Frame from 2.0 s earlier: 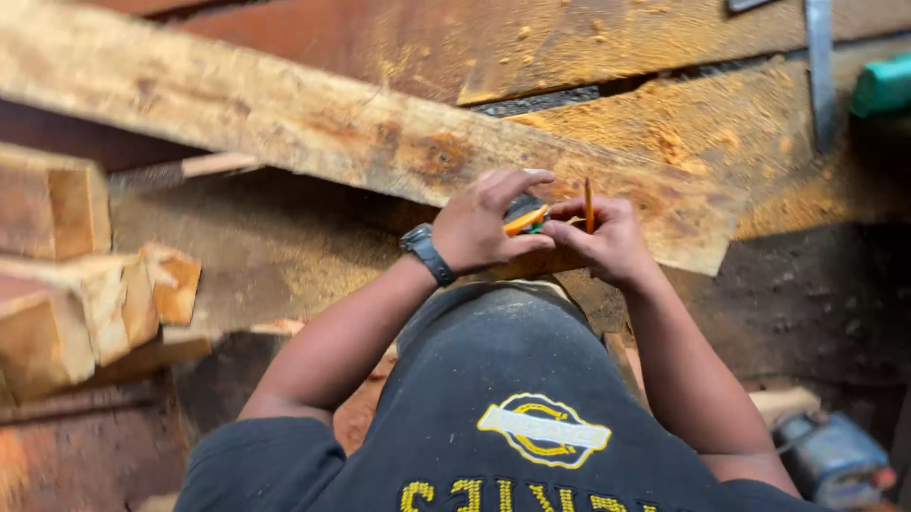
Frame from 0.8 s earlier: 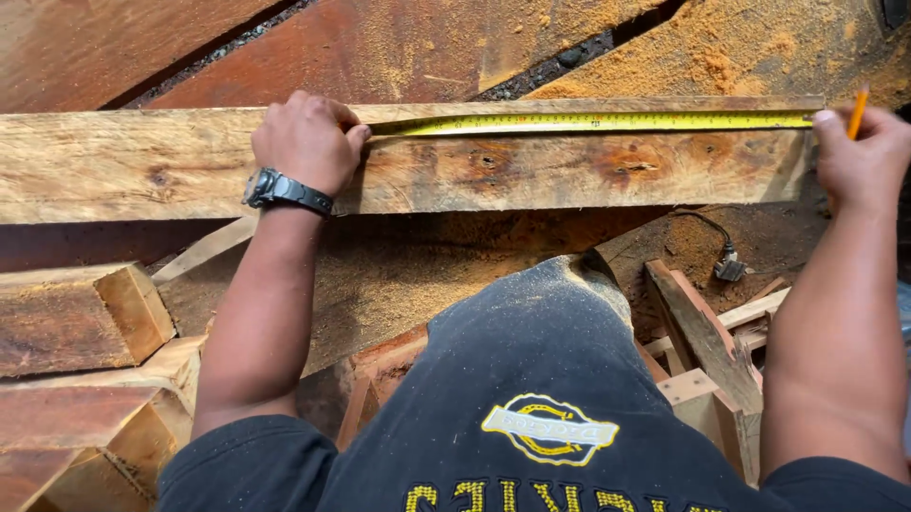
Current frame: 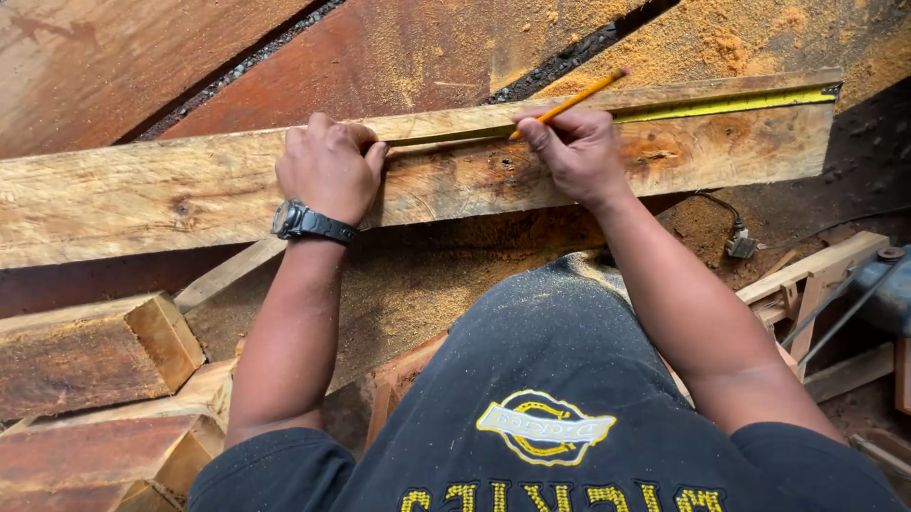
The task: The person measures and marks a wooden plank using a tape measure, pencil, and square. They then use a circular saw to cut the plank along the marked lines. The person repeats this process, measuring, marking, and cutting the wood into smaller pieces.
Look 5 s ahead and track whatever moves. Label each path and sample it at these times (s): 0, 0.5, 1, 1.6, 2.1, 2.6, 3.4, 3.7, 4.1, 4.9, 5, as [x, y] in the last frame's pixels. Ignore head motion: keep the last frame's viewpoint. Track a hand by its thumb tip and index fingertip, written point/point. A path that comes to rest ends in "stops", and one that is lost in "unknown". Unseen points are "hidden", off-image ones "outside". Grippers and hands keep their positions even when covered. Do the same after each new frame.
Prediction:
orange and black tape measure: [349, 146] [351, 148] [352, 147] [412, 232] [423, 257] [411, 281] stops
orange pencil: [569, 104] [559, 158] [559, 160] [825, 32] outside outside [532, 185] [517, 197] [620, 179] [541, 204] [548, 261]
metal square with black handle: hidden hidden hidden hidden hidden outside [509, 167] [490, 166] stops
left hand: [378, 148]/[369, 145] [379, 145]/[369, 142] [379, 145]/[370, 141] [440, 221]/[428, 219] [445, 265]/[438, 250] [441, 216]/[429, 201] [496, 81]/[479, 39] [488, 103]/[467, 67] [488, 106]/[475, 61] [487, 108]/[473, 74] [487, 110]/[472, 76]
right hand: [522, 125]/[517, 117] [511, 139]/[522, 145] [512, 138]/[523, 145] outside/[771, 19] unknown

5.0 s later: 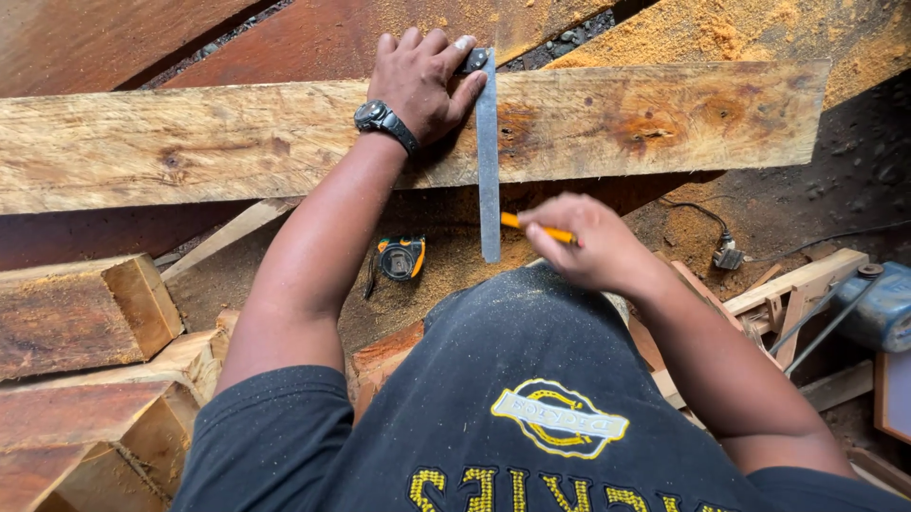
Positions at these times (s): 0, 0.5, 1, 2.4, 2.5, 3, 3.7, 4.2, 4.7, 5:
long wooden plank: [377, 137] [377, 137] [377, 137] [377, 137] [377, 137] [377, 137] [411, 131] [452, 126] [538, 105] [515, 101]
orange and black tape measure: [400, 257] [400, 257] [400, 257] [391, 258] [367, 265] [338, 279] stops
orange pencil: [539, 229] [530, 186] [528, 146] [425, 231] [426, 231] [434, 239] stops
metal square with black handle: [488, 135] [487, 138] [486, 136] [316, 289] stops
left hand: [484, 78]/[471, 46] [493, 110]/[469, 45] [493, 108]/[467, 42] [415, 265]/[399, 241] [390, 272]/[372, 249] [403, 257]/[341, 208] [376, 210]/[388, 72] [404, 208]/[427, 68] [564, 185]/[610, 65] [576, 185]/[611, 62]
right hand: [530, 233]/[519, 224] [521, 192]/[515, 188] [520, 150]/[507, 129] [459, 251]/[461, 238] [466, 249]/[463, 236] [525, 233]/[524, 228] [784, 172]/[771, 170] [790, 177]/[802, 169] [896, 256]/[900, 242] [762, 318]/[761, 311]

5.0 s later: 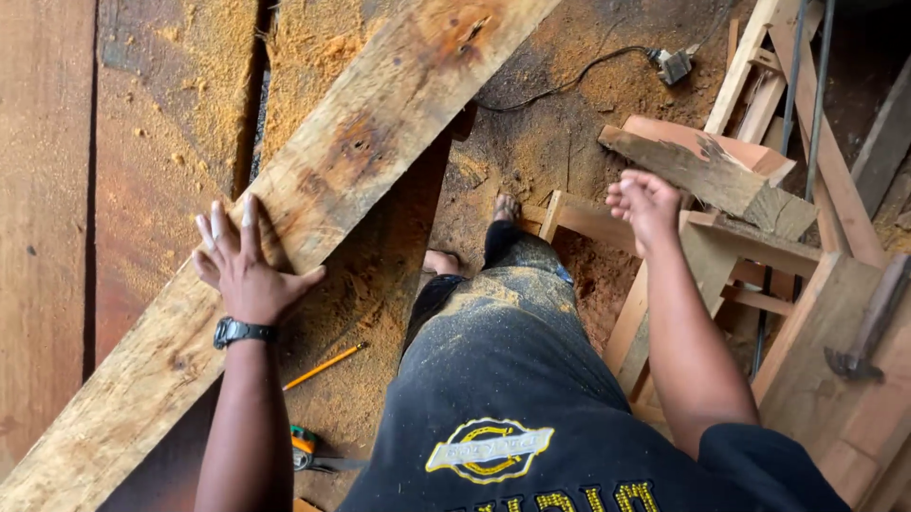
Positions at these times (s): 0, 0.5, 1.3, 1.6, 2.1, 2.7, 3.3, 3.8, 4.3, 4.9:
long wooden plank: [278, 228] [278, 228] [278, 228] [278, 228] [278, 228] [278, 228] [278, 228] [278, 228] [278, 228] [245, 310]
dark claw hammer: [873, 324] [873, 324] [873, 324] [873, 324] [865, 323] [429, 263] [381, 254] [367, 299] [355, 277] [360, 280]
left hand: [329, 276]/[249, 194] [344, 261]/[257, 203] [365, 242]/[275, 188] [558, 286]/[570, 233] [383, 256]/[311, 188] [341, 263]/[277, 170] [324, 271]/[265, 169] [332, 270]/[266, 178] [324, 288]/[267, 196] [256, 319]/[194, 271]
right hand: [626, 183]/[626, 174] [562, 192]/[564, 188] outside outside [840, 319]/[853, 332] [457, 291]/[468, 276] [396, 277]/[419, 262] [400, 319]/[388, 276] [388, 289]/[369, 281] outside

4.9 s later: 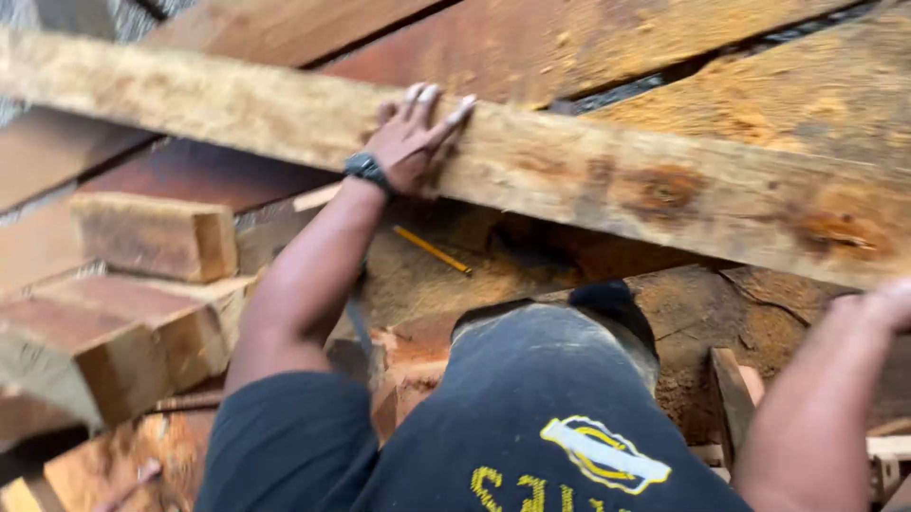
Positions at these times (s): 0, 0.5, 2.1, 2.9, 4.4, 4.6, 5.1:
long wooden plank: [427, 146] [453, 160] [474, 171] stops
green and grey circular saw: hidden hidden outside [516, 277] [533, 258] [534, 258] [532, 250]
left hand: [446, 173]/[469, 101] [414, 215]/[435, 113] [500, 118]/[487, 89] [508, 216]/[515, 91] [521, 199]/[519, 92] stops
right hand: outside outside outside [488, 337]/[494, 329] [510, 317]/[507, 332] [513, 317]/[509, 332] [509, 307]/[505, 321]

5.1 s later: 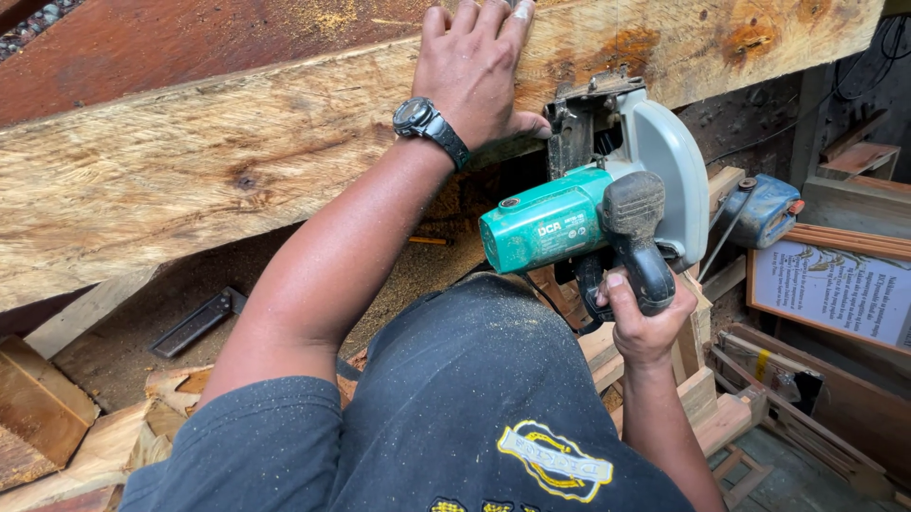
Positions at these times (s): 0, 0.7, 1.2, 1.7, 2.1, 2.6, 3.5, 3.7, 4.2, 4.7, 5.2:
green and grey circular saw: [604, 202] [604, 191] [604, 181] [603, 173] [603, 162] [603, 152] [602, 130] [602, 127] [604, 113] [603, 90] [600, 80]
left hand: [551, 139]/[525, 1] [551, 117]/outside [550, 105]/outside [545, 98]/[525, 2] [545, 89]/[524, 2] [544, 73]/[526, 4] [542, 42]/[518, 15] [541, 40]/[516, 19] [540, 26]/[513, 20] [536, 5]/[508, 18] [431, 32]/[426, 13]
right hand: [611, 272]/[609, 288] [611, 262]/[610, 280] [611, 253]/[608, 269] [610, 245]/[609, 263] [611, 237]/[609, 253] [611, 230]/[610, 246] [611, 210]/[610, 226] [611, 208]/[609, 227] [613, 197]/[610, 218] [611, 177]/[609, 195] [609, 167]/[610, 184]

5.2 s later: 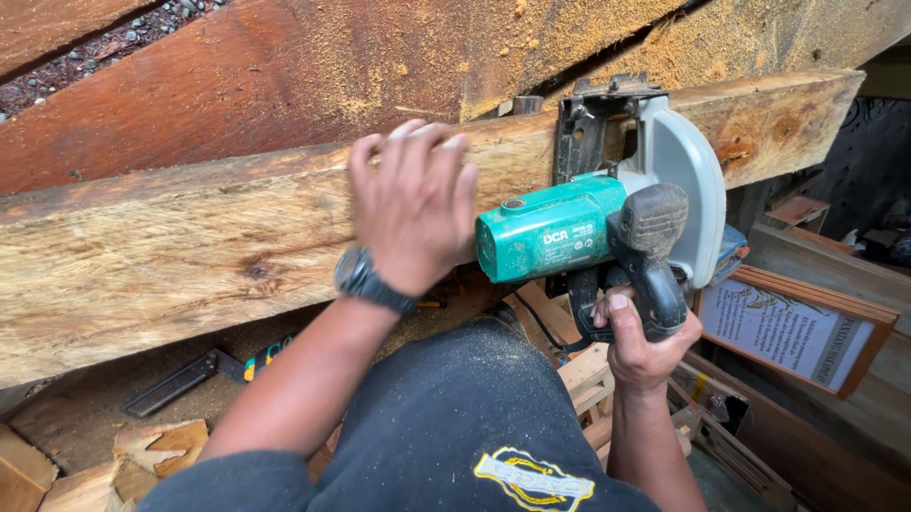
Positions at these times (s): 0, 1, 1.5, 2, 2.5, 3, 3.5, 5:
green and grey circular saw: [613, 213] [618, 173] [619, 156] [622, 147] [624, 134] [629, 124] [632, 132] hidden
left hand: [470, 168]/[464, 145] [441, 189]/[436, 141] [441, 190]/[437, 143] [443, 192]/[439, 145] [443, 193]/[439, 146] [444, 194]/[440, 148] [445, 194]/[443, 149] [518, 243]/[527, 221]
right hand: [616, 296]/[613, 307] [615, 263]/[617, 276] [619, 245]/[620, 258] [623, 238]/[625, 250] [627, 226]/[628, 234] [631, 214]/[641, 201] [634, 215]/[641, 205] unknown

